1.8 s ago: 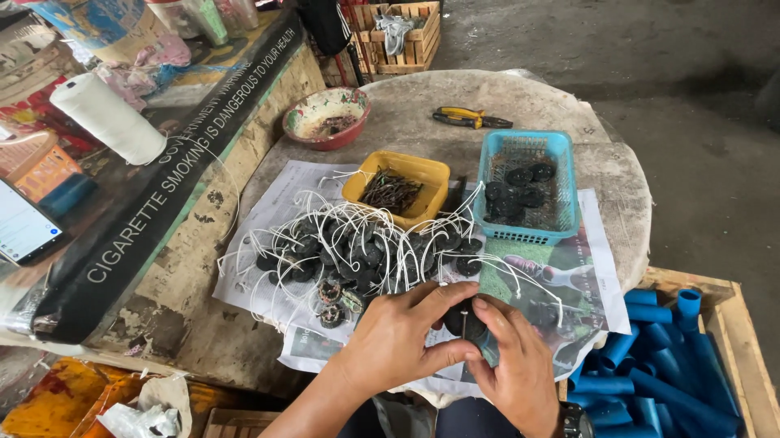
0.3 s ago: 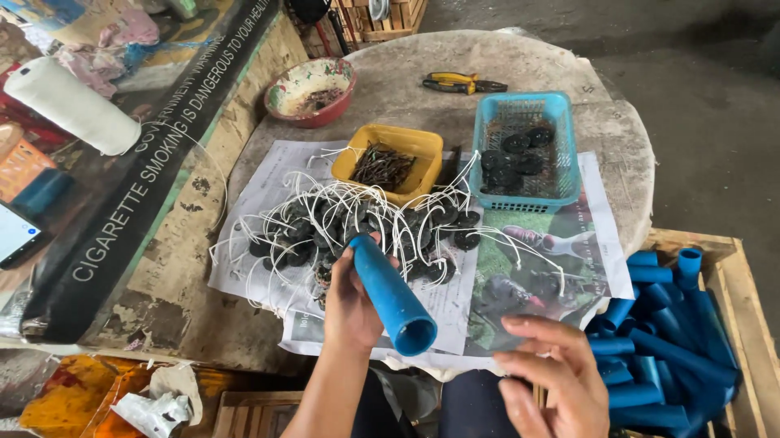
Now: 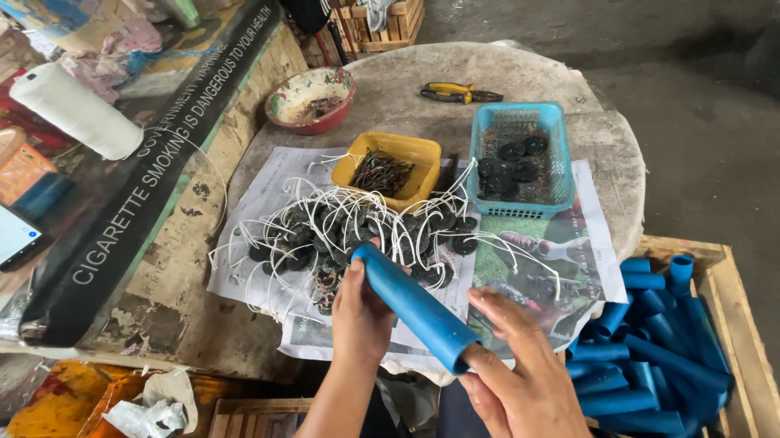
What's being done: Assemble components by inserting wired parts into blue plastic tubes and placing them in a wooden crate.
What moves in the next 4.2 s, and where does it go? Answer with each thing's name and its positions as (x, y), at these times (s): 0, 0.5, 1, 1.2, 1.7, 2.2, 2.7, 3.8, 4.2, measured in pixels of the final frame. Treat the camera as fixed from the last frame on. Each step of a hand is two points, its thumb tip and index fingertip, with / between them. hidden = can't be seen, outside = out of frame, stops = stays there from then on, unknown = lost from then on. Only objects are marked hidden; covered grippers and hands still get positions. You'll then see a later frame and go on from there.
blue plastic tube: (414, 307) (426, 316) (431, 327) (439, 332) (493, 333) (552, 316) (540, 330) (510, 306) (523, 316)
black round cap with white string: (360, 248) (368, 260) (364, 266) (365, 270) (399, 291) (489, 299) (489, 325) hidden hidden
left hand: (356, 263)/(376, 242) (364, 272)/(389, 254) (365, 281)/(379, 256) (367, 283)/(381, 259) (395, 300)/(421, 297) (388, 222)/(391, 217) (380, 163)/(387, 163) (489, 308)/(482, 299) (481, 324)/(488, 329)
right hand: (467, 371)/(461, 358) (475, 380)/(477, 384) (489, 384)/(492, 387) (497, 395)/(475, 363) (585, 377)/(576, 385) (630, 330)/(612, 321) (618, 332)/(592, 316) (533, 306)/(535, 303) (537, 313)/(536, 307)

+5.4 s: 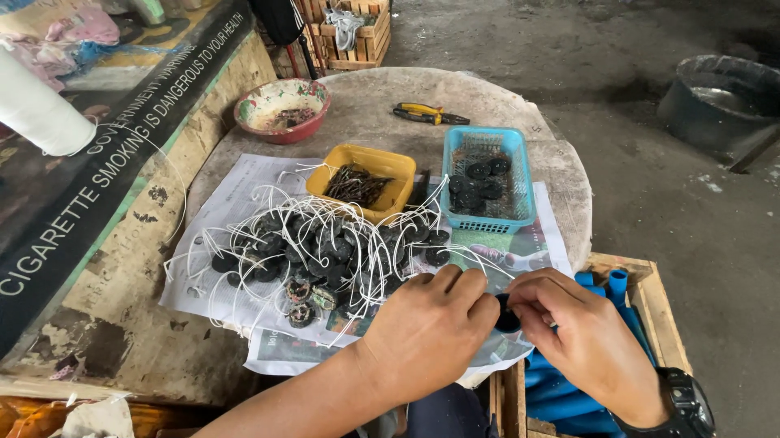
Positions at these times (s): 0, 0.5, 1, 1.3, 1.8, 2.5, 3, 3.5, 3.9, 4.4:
left hand: (468, 311)/(470, 319) (469, 311)/(469, 320) (475, 312)/(472, 321) (475, 316)/(474, 322) (479, 312)/(480, 316) (475, 307)/(472, 313) (497, 301)/(472, 301) (500, 314)/(474, 314) (482, 297)/(467, 326) (492, 310)/(470, 314)

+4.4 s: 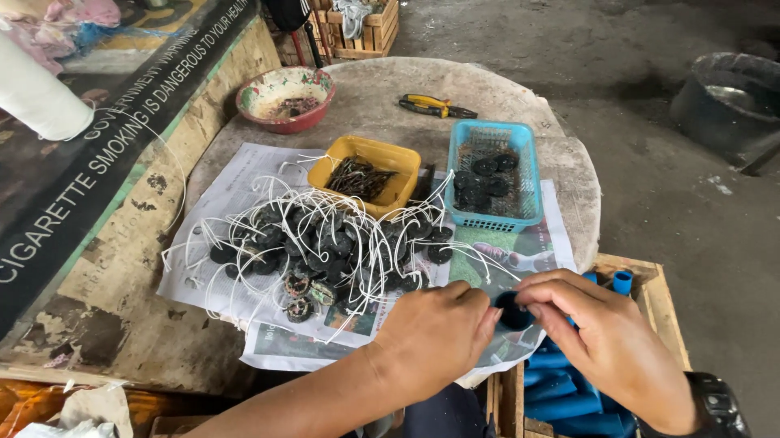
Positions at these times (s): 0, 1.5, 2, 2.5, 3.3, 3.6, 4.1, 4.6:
blue plastic tube: (509, 313) (481, 304) (481, 300) (483, 292) (493, 303) (499, 309) (482, 317) (482, 297)
thin metal pin: hidden (479, 292) (479, 284) (473, 283) (494, 299) (499, 309) (497, 313) (490, 291)
left hand: (497, 314)/(474, 316) (458, 284)/(461, 322) (451, 276)/(458, 310) (447, 295)/(465, 318) (484, 321)/(469, 329) (487, 329)/(477, 340) (489, 333)/(459, 361) (486, 311)/(468, 353)
right hand: (533, 310)/(521, 302) (490, 314)/(497, 285) (486, 305)/(490, 265) (485, 305)/(489, 264) (503, 324)/(507, 280) (520, 306)/(518, 293) (520, 304)/(521, 306) (490, 339)/(492, 335)

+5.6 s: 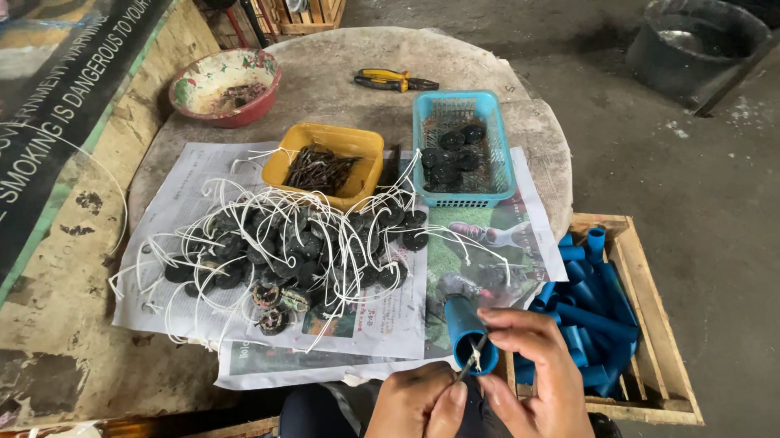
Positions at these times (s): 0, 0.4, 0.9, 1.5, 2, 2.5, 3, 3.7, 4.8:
blue plastic tube: (469, 335) (464, 334) (477, 330) (478, 324) (470, 324) (470, 332) (483, 341) (494, 333) (544, 314)
black round cap with white string: (455, 298) (450, 296) (446, 301) (446, 302) (441, 301) (443, 302) (453, 302) (466, 302) (447, 332)
thin metal pin: (473, 358) (468, 372) (502, 360) (500, 340) (485, 356) hidden hidden (514, 352) (647, 309)
left hand: (460, 385)/(438, 410) (469, 397)/(454, 415) (503, 394)/(490, 382) (485, 399)/(501, 287) (487, 414)/(495, 298) (483, 389)/(497, 311) (482, 366)/(500, 311) (520, 386)/(487, 381) (439, 381)/(401, 308)
right hand: (487, 371)/(492, 336) (472, 372)/(482, 350) (515, 350)/(515, 348) (512, 333)/(511, 337) (505, 332)/(502, 338) (505, 338)/(506, 342) (508, 346)/(505, 351) (515, 356)/(509, 318) (605, 317)/(586, 302)

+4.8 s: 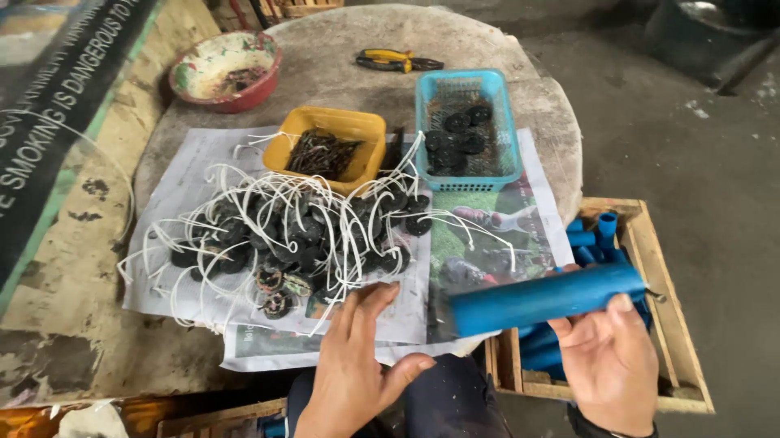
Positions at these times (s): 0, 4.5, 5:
left hand: (436, 364)/(399, 292) (173, 261)/(174, 242) unknown

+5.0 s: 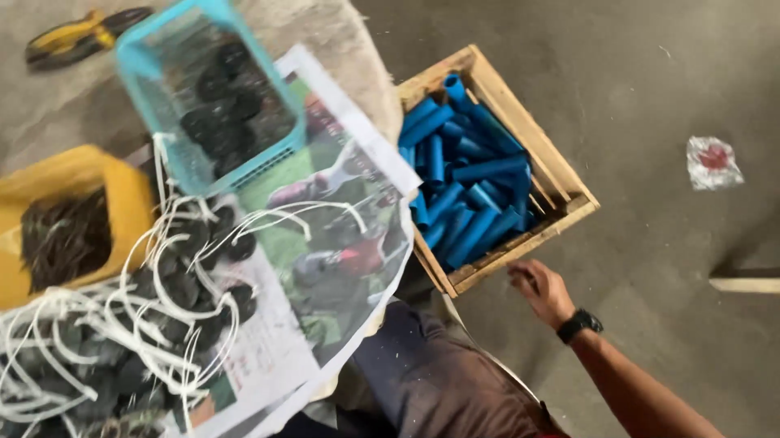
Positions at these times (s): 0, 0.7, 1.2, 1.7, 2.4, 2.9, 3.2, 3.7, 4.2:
blue plastic tube: hidden hidden hidden (387, 259) outside outside outside outside outside
right hand: (517, 275)/(509, 268) (333, 205)/(333, 195) unknown

